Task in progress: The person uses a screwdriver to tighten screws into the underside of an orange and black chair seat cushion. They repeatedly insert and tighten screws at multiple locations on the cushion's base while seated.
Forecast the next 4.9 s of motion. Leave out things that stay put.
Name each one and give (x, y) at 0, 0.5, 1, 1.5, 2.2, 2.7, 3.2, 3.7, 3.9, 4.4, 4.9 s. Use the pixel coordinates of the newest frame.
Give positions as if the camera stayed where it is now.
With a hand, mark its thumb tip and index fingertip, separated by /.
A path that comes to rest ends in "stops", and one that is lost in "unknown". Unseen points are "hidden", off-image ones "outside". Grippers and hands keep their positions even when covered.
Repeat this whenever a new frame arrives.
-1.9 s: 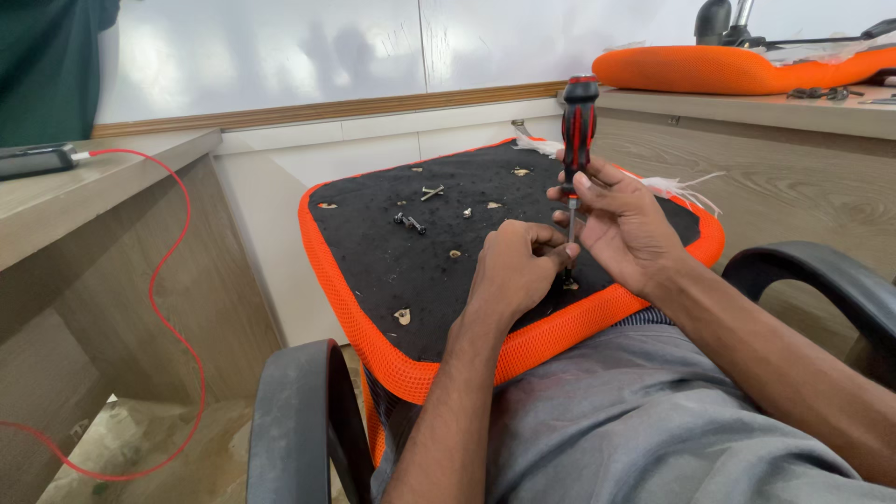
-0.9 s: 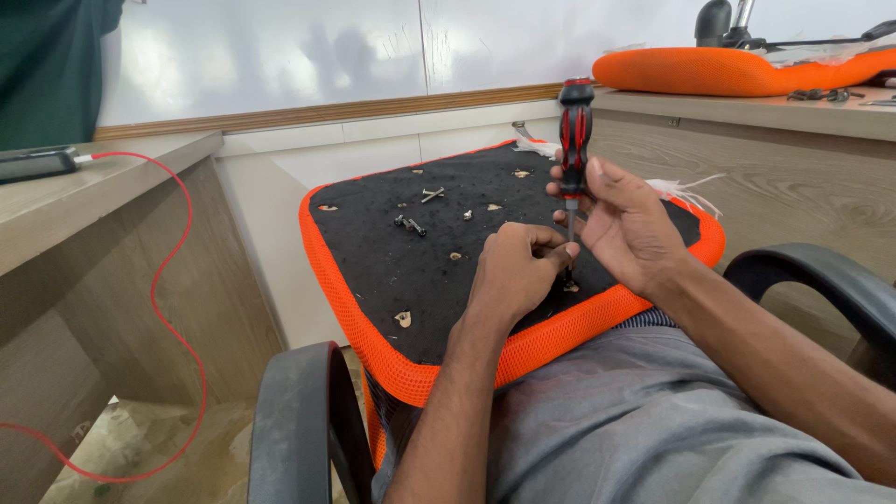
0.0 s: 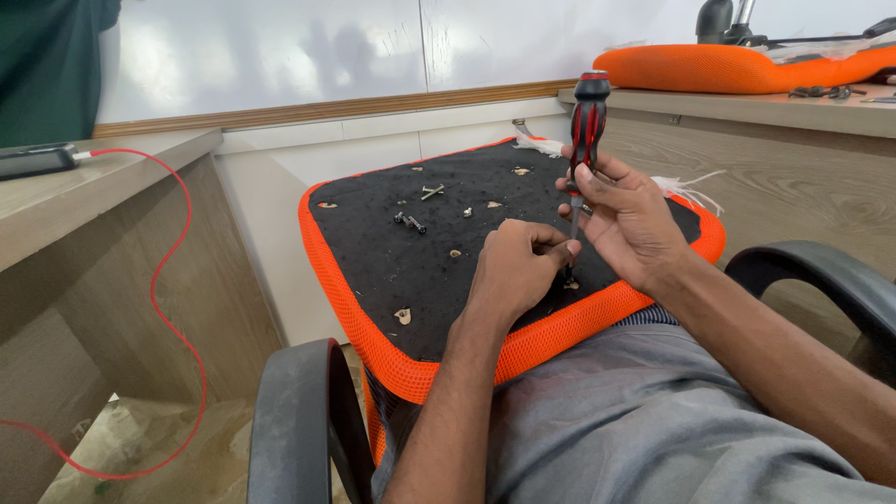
right hand: (581, 168)/(565, 153) (587, 163)/(559, 154) (598, 160)/(563, 156) (604, 150)/(573, 156) (587, 161)/(566, 158) (585, 166)/(565, 154) (588, 156)/(568, 158) (579, 163)/(567, 154) (593, 159)/(570, 160) (583, 157)/(561, 157) (577, 164)/(562, 152)

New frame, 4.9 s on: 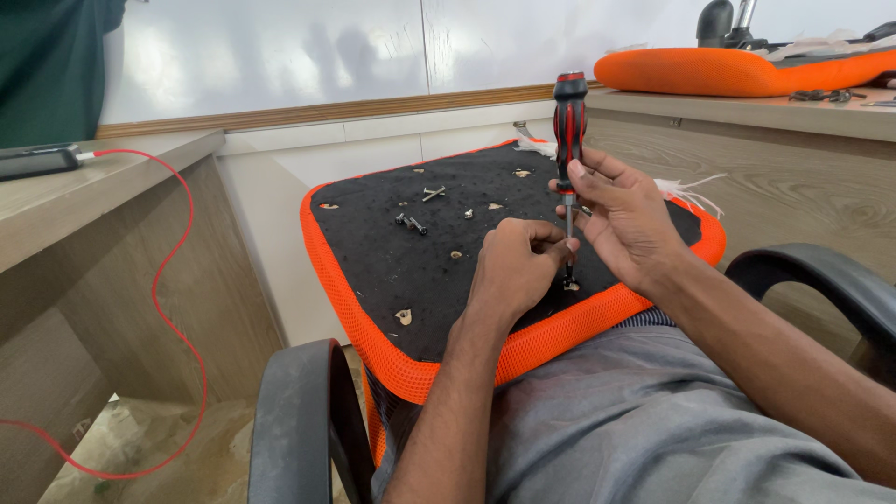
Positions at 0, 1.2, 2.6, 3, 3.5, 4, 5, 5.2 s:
right hand: (577, 164)/(562, 152) (576, 167)/(562, 155) (594, 156)/(572, 160) (597, 148)/(570, 159) (580, 158)/(566, 153) (589, 150)/(574, 158) (584, 155)/(563, 151) (597, 153)/(564, 154)

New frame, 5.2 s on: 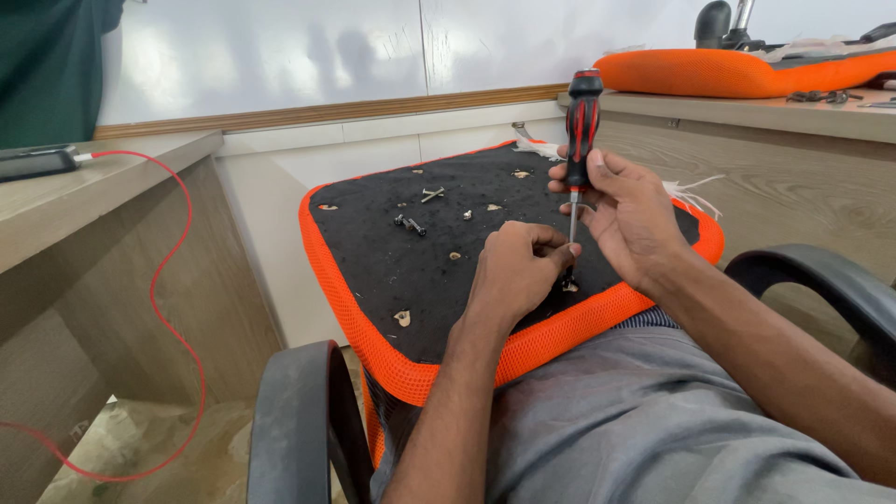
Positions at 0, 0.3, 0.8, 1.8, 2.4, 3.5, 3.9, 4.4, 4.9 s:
right hand: (596, 154)/(563, 155) (586, 158)/(564, 154) (592, 157)/(560, 155) (578, 161)/(566, 149) (587, 157)/(567, 158) (568, 166)/(555, 156) (575, 163)/(562, 153) (583, 164)/(561, 149) (595, 155)/(564, 151)

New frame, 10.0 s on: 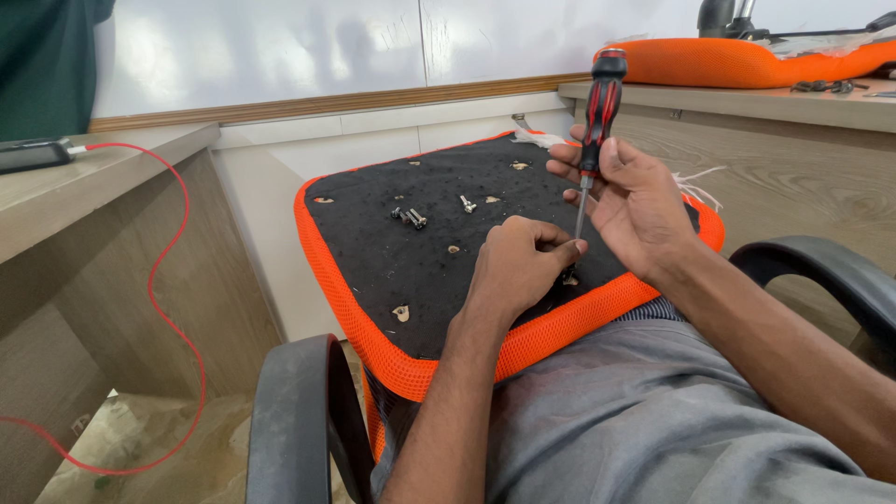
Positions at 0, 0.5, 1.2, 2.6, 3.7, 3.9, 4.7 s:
red and black screwdriver: (594, 139) (583, 137) (592, 137) (592, 137) (601, 182) (593, 196) (578, 206)
left hand: (582, 247)/(573, 252) (586, 247)/(572, 252) (585, 280)/(570, 258) (586, 284)/(566, 263) (517, 249)/(523, 242) (520, 256)/(525, 245) (505, 233)/(503, 226)
right hand: (610, 142)/(578, 133) (605, 141)/(571, 140) (595, 143)/(577, 133) (598, 143)/(574, 132) (578, 188)/(580, 177) (570, 205)/(570, 189) (552, 207)/(561, 188)

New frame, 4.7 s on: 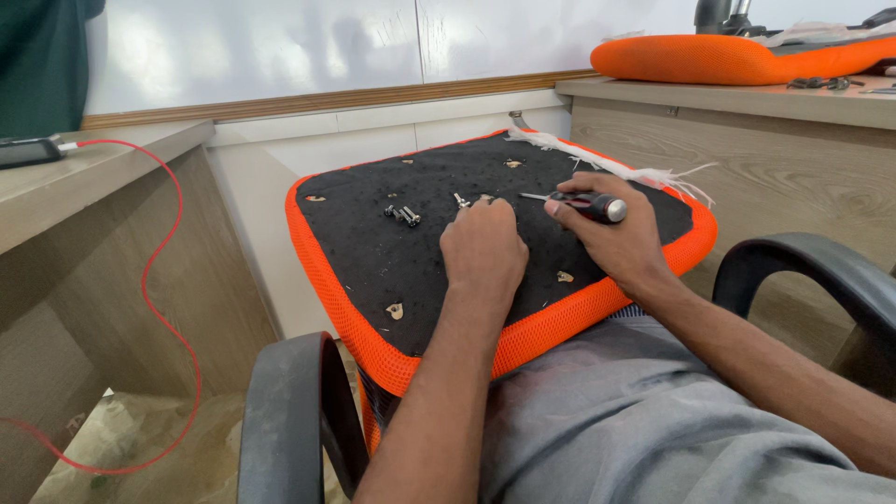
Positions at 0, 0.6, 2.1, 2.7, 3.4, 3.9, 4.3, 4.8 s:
red and black screwdriver: (577, 203) (599, 194) (644, 200) (667, 175) (671, 181) (647, 163) (639, 151) (615, 179)
orange and black seat cushion: (477, 238) (480, 232) (493, 219) (507, 221) (509, 220) (519, 228) (503, 232) (531, 236)
left hand: (504, 231)/(502, 223) (469, 237)/(466, 235) (399, 235)/(342, 262) (456, 259)/(389, 289) (354, 230)/(310, 238) (379, 281)/(336, 288) (401, 252)/(356, 223) (379, 273)/(359, 285)
right hand: (550, 204)/(560, 186) (569, 188)/(573, 185) (618, 197)/(624, 190) (642, 173)/(645, 169) (642, 176)/(645, 173) (624, 168)/(622, 162) (612, 157)/(613, 154) (593, 193)/(585, 181)

